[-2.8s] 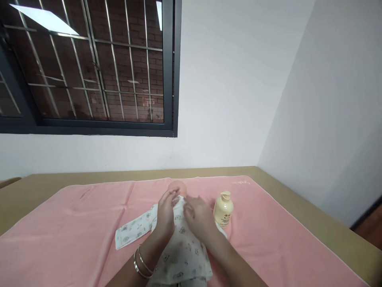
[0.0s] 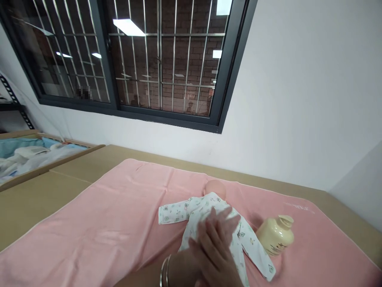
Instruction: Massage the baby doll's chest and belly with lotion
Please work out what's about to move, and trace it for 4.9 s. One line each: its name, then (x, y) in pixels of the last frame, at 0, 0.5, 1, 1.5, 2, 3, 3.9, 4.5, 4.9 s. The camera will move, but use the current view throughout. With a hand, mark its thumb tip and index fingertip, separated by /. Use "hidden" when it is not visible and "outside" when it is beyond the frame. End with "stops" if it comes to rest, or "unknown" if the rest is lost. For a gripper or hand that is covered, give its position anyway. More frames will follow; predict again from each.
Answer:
baby doll in white patterned pajamas: (213, 238) (213, 238) (213, 238) (212, 227) (213, 225) (213, 231) (215, 239) stops
left hand: (208, 198)/(221, 195) (196, 189)/(212, 184) (216, 213)/(226, 210) (208, 195)/(210, 193) (205, 199)/(209, 199) (205, 200)/(211, 204) (211, 209)/(210, 200) (211, 209)/(212, 203) (212, 210)/(215, 204)
right hand: (193, 272)/(190, 240) (196, 248)/(200, 227) (207, 242)/(207, 215) (216, 217)/(214, 203) (217, 211)/(218, 198) (219, 226)/(218, 209) (221, 218)/(222, 206) (220, 218)/(224, 211) (219, 217)/(219, 205)

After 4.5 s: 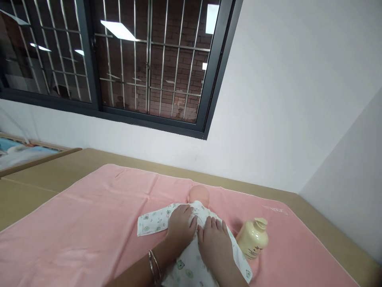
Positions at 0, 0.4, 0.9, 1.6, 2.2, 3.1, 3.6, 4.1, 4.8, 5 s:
left hand: (194, 216)/(194, 208) (194, 216)/(198, 210) (193, 214)/(196, 211) (191, 213)/(190, 203) (191, 214)/(190, 204) (192, 215)/(191, 211) (193, 215)/(192, 205) (192, 215)/(192, 206) (191, 214)/(188, 203) (192, 215)/(193, 206)
right hand: (202, 225)/(207, 216) (201, 223)/(202, 211) (200, 224)/(200, 211) (200, 219)/(202, 205) (200, 220)/(205, 208) (201, 222)/(204, 211) (200, 220)/(207, 209) (201, 219)/(203, 212) (202, 219)/(204, 208) (201, 219)/(200, 207)

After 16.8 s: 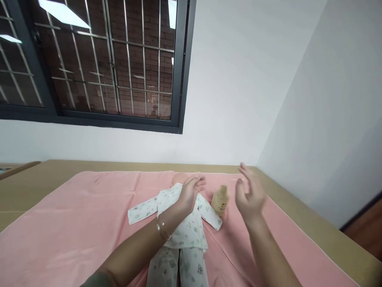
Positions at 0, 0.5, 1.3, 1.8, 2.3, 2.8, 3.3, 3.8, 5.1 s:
left hand: (198, 176)/(202, 175) (206, 189)/(214, 193) (164, 173)/(180, 173) (160, 174)/(170, 173) (173, 190)/(175, 185) (171, 191)/(173, 186) (172, 192)/(174, 186) (172, 194)/(174, 188) (174, 195)/(176, 194)
right hand: (238, 180)/(234, 167) (220, 186)/(217, 178) (158, 216)/(163, 188) (160, 225)/(159, 199) (176, 201)/(175, 189) (174, 210)/(170, 197) (175, 208)/(171, 195) (176, 198)/(177, 189) (179, 195)/(180, 192)

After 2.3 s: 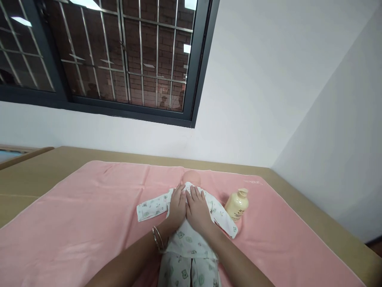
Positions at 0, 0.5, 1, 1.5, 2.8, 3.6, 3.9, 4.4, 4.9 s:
left hand: (185, 191)/(186, 185) (182, 192)/(185, 187) (184, 194)/(185, 187) (183, 195)/(185, 189) (185, 197)/(187, 195) (188, 201)/(188, 200) (188, 200)/(189, 196) (188, 198)/(187, 192) (187, 199)/(187, 190)
right hand: (187, 203)/(186, 189) (186, 213)/(181, 198) (187, 211)/(182, 197) (187, 200)/(188, 189) (191, 197)/(192, 193) (194, 200)/(194, 200) (195, 200)/(193, 198) (195, 197)/(194, 197) (195, 198)/(195, 191)

